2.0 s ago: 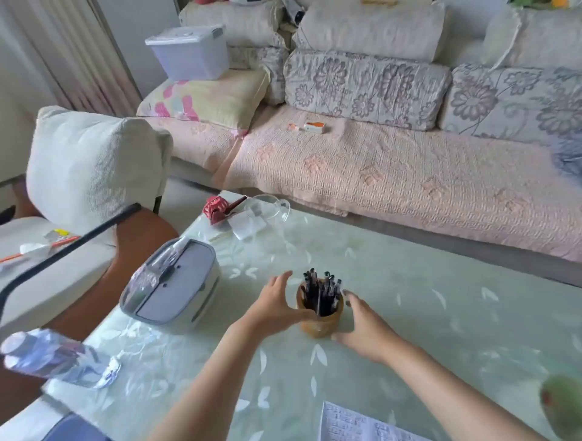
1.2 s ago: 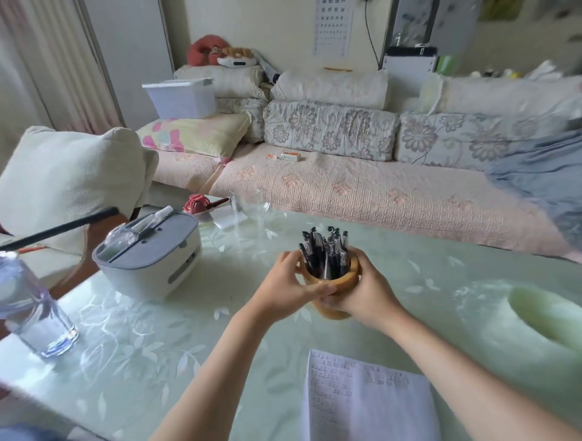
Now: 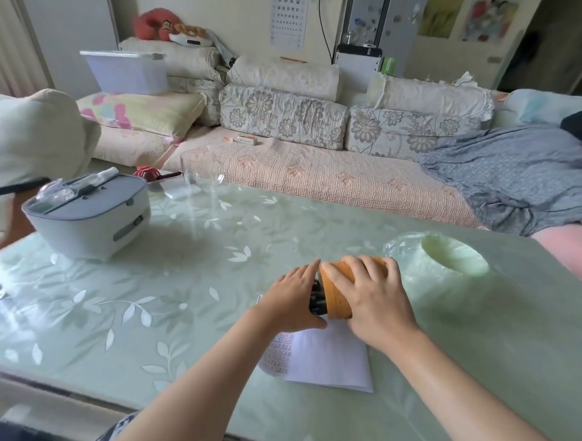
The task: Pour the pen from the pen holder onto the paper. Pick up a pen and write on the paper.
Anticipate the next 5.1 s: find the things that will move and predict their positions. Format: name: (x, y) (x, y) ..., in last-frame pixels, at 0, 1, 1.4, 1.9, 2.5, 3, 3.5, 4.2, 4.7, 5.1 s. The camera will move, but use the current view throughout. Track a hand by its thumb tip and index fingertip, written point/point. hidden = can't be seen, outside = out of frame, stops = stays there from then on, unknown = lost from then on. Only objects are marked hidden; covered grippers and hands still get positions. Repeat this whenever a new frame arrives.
bamboo pen holder: (353, 287) (419, 302) (433, 299) (421, 296) (323, 262) (256, 242) (240, 228) stops
bunch of black and red pens: (318, 296) (327, 310) (324, 313) (325, 312) (319, 318) (319, 318) (319, 318) (319, 318) (317, 308) (327, 300)
left hand: (325, 323)/(319, 257) (336, 325)/(338, 291) (351, 328)/(353, 293) (357, 324)/(359, 297) (309, 253)/(304, 231) (248, 232)/(238, 216) (234, 226)/(229, 207) (285, 267)/(288, 260) (292, 352)/(286, 293) (297, 343)/(292, 282)
right hand: (359, 317)/(333, 268) (448, 342)/(405, 283) (444, 332)/(420, 272) (410, 324)/(420, 268) (301, 275)/(332, 231) (251, 258)/(261, 220) (230, 236)/(253, 208) (300, 294)/(296, 262) (314, 330)/(318, 286) (341, 318)/(325, 285)

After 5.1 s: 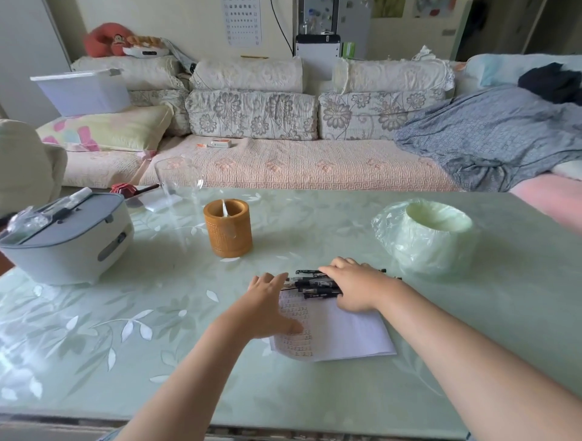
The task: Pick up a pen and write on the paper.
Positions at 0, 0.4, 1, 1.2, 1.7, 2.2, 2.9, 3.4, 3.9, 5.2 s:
bunch of black and red pens: (326, 284) (325, 282) (307, 264) (267, 279) (214, 305) (221, 307) (209, 308) stops
left hand: (302, 326)/(287, 270) (284, 300)/(281, 267) (290, 284)/(278, 231) (258, 303)/(251, 263) (206, 323)/(204, 304) (230, 335)/(209, 277) (241, 325)/(234, 277) (242, 323)/(233, 276) (238, 320)/(231, 276) (226, 319)/(230, 283)
right hand: (341, 296)/(320, 267) (347, 282)/(325, 270) (320, 263)/(301, 251) (282, 271)/(258, 263) (238, 300)/(203, 279) (285, 279)/(273, 259) (280, 278)/(271, 280) (295, 299)/(294, 287) (270, 288)/(266, 288) (267, 282)/(257, 283)

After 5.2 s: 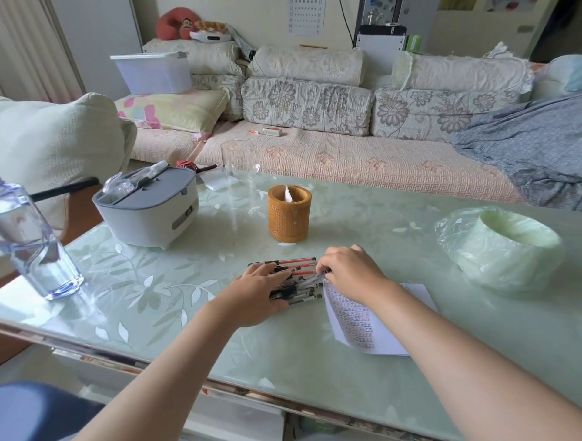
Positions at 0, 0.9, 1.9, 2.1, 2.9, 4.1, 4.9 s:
black gel pen: (312, 280) (393, 276) (420, 286) (416, 275) (430, 278) (427, 286) (426, 293)
left hand: (287, 299)/(291, 266) (358, 283)/(358, 257) (397, 279)/(399, 277) (398, 267)/(399, 268) (368, 265)/(372, 264) (379, 289)/(377, 282) (385, 292)/(373, 280)
right hand: (326, 270)/(316, 270) (398, 280)/(392, 285) (410, 283)/(405, 287) (405, 270)/(406, 282) (422, 272)/(413, 257) (395, 296)/(401, 293) (391, 300)/(402, 300)

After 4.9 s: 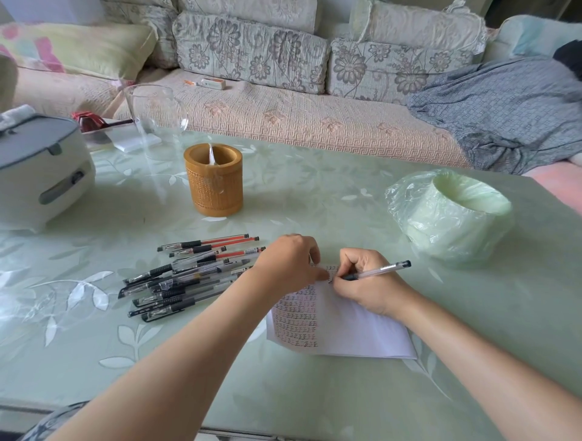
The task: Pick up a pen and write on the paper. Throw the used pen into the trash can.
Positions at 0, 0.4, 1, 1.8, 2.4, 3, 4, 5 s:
black gel pen: (373, 272) (373, 273) (375, 273) (373, 262) (354, 251) (343, 261) (390, 241) (443, 183)
left hand: (329, 272)/(316, 258) (328, 272)/(315, 258) (328, 273)/(315, 258) (305, 280)/(304, 258) (310, 251)/(313, 243) (333, 266)/(331, 264) (370, 223)/(366, 240) (376, 291)/(374, 261)
right hand: (335, 281)/(346, 282) (337, 282)/(348, 281) (338, 285)/(348, 282) (343, 259)/(331, 248) (348, 255)/(346, 235) (340, 263)/(331, 259) (381, 243)/(389, 240) (448, 188)/(445, 190)

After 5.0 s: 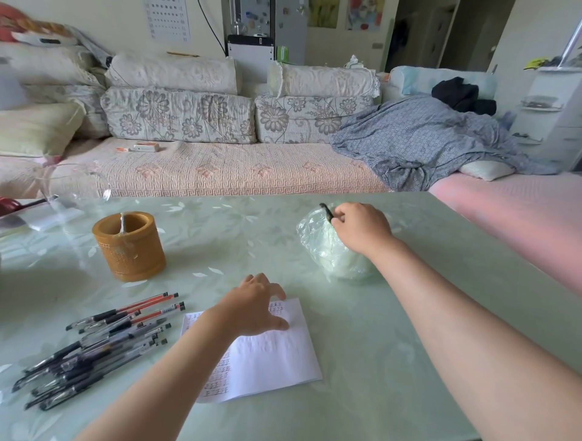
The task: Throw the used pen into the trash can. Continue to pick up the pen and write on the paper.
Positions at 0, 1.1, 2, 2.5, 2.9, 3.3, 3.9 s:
black gel pen: hidden (134, 351) (174, 314) (234, 301) (254, 305) (264, 299) (270, 289)
left hand: (289, 321)/(287, 293) (120, 363)/(124, 350) (148, 312)/(156, 326) (198, 302)/(206, 300) (233, 305)/(232, 305) (231, 296)/(231, 297) (219, 305)/(225, 296)
right hand: (334, 219)/(335, 220) (152, 343)/(145, 342) (208, 310)/(200, 305) (230, 303)/(231, 305) (240, 306)/(247, 313) (239, 296)/(242, 301) (273, 288)/(251, 276)

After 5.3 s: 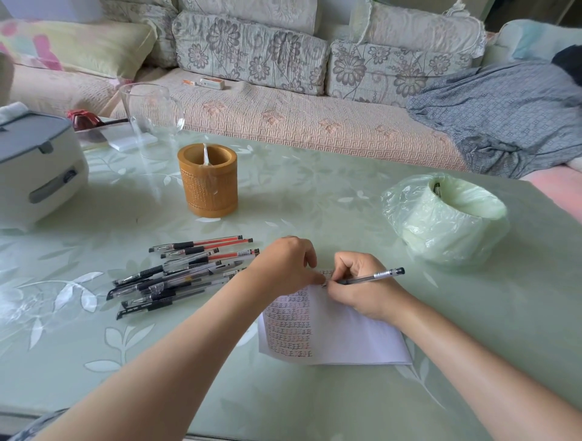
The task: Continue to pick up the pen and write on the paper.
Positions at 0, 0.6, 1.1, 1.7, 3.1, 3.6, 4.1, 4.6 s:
black gel pen: (367, 277) (371, 277) (370, 279) (370, 281) (352, 251) (342, 256) (353, 263) (352, 259)
left hand: (325, 277)/(313, 263) (324, 276)/(312, 262) (322, 276)/(312, 263) (323, 277)/(312, 262) (307, 255)/(306, 246) (320, 260)/(317, 254) (342, 263)/(338, 267) (335, 258)/(334, 260)
right hand: (328, 285)/(341, 286) (330, 287)/(344, 286) (330, 290)/(343, 288) (331, 291)/(341, 289) (348, 253)/(348, 235) (340, 258)/(331, 251) (328, 273)/(368, 272) (333, 267)/(346, 261)

